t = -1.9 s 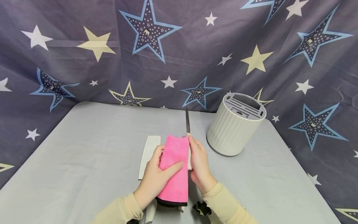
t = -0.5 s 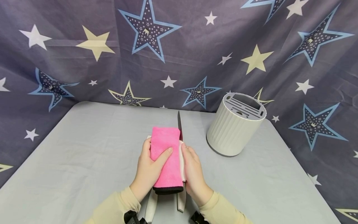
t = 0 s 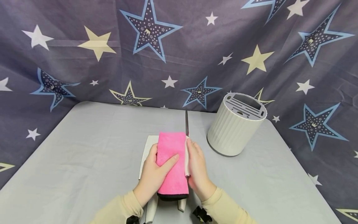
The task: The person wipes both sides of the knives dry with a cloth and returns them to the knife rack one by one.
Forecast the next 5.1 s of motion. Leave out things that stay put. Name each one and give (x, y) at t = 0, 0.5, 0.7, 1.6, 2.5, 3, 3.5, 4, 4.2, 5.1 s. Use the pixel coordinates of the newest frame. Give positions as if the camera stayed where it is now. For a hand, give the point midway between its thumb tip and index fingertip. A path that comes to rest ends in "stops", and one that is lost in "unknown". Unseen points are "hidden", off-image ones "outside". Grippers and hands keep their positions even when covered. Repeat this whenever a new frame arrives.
pink cloth with black trim: (173, 165) (177, 172) (177, 174) (180, 184) (171, 170) (167, 158) (158, 142) (153, 139) (154, 141) (149, 154)
cream-handled knife: (187, 138) (193, 133) (194, 132) (201, 129) (218, 115) (240, 104) (258, 103) (264, 103) (263, 103) (244, 100)
left hand: (169, 150) (176, 156) (178, 157) (183, 168) (172, 156) (166, 143) (157, 129) (151, 127) (151, 130) (147, 142)
right hand: (181, 142) (186, 136) (187, 134) (195, 131) (212, 119) (235, 106) (256, 104) (264, 105) (263, 104) (244, 101)

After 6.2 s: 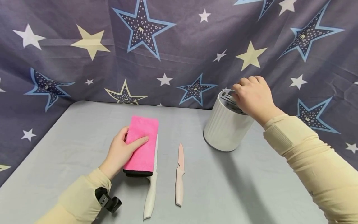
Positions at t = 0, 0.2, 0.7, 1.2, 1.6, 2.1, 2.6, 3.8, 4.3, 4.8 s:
pink cloth with black trim: (142, 146) (141, 141) (141, 140) (144, 148) (145, 154) (147, 158) (147, 158) (143, 152) (143, 147) (148, 142)
pale pink knife: (180, 171) (180, 171) (180, 171) (180, 171) (180, 171) (180, 171) (180, 170) (184, 162) (183, 158) (182, 158)
left hand: (139, 134) (140, 130) (140, 129) (143, 136) (144, 142) (146, 145) (146, 145) (143, 140) (143, 135) (147, 132)
right hand: (230, 91) (225, 92) (200, 119) (186, 152) (180, 168) (175, 181) (175, 179) (182, 168) (183, 163) (182, 161)

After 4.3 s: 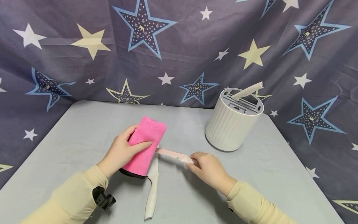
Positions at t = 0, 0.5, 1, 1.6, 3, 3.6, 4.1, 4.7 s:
pink cloth with black trim: (144, 147) (149, 142) (161, 137) (162, 145) (165, 145) (159, 144) (151, 142) (154, 143)
left hand: (144, 135) (148, 132) (154, 138) (161, 144) (159, 147) (154, 145) (147, 142) (152, 145)

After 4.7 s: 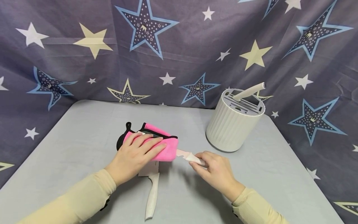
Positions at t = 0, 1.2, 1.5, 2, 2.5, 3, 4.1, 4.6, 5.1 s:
pink cloth with black trim: (155, 143) (163, 149) (161, 148) (154, 146) (149, 145) (151, 146) (155, 147) stops
left hand: (153, 145) (160, 153) (158, 151) (152, 150) (145, 147) (149, 148) (156, 153) stops

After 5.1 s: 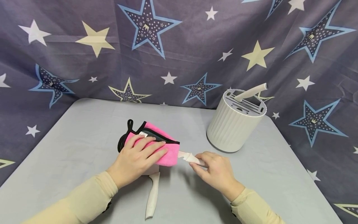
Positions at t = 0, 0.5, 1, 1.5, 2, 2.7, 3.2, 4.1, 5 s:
pink cloth with black trim: (156, 146) (162, 150) (162, 150) (158, 148) (152, 145) (144, 139) (147, 144) (163, 146) (172, 151)
pale pink knife: (189, 157) (188, 159) (188, 158) (191, 157) (196, 154) (200, 147) (197, 144) (184, 139) (182, 138)
left hand: (157, 150) (163, 153) (163, 153) (158, 153) (148, 145) (134, 136) (136, 138) (156, 139) (167, 139)
right hand: (189, 160) (186, 161) (187, 161) (191, 160) (197, 157) (200, 152) (195, 149) (183, 145) (180, 144)

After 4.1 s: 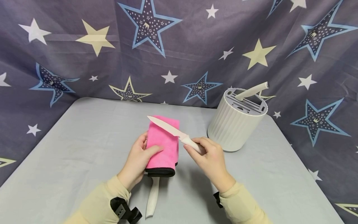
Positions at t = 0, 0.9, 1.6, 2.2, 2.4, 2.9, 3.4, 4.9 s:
pink cloth with black trim: (163, 146) (172, 150) (166, 149) (156, 144) (155, 144) (160, 148) (164, 151) (163, 152)
left hand: (156, 138) (167, 139) (158, 137) (149, 132) (148, 132) (154, 136) (158, 139) (156, 139)

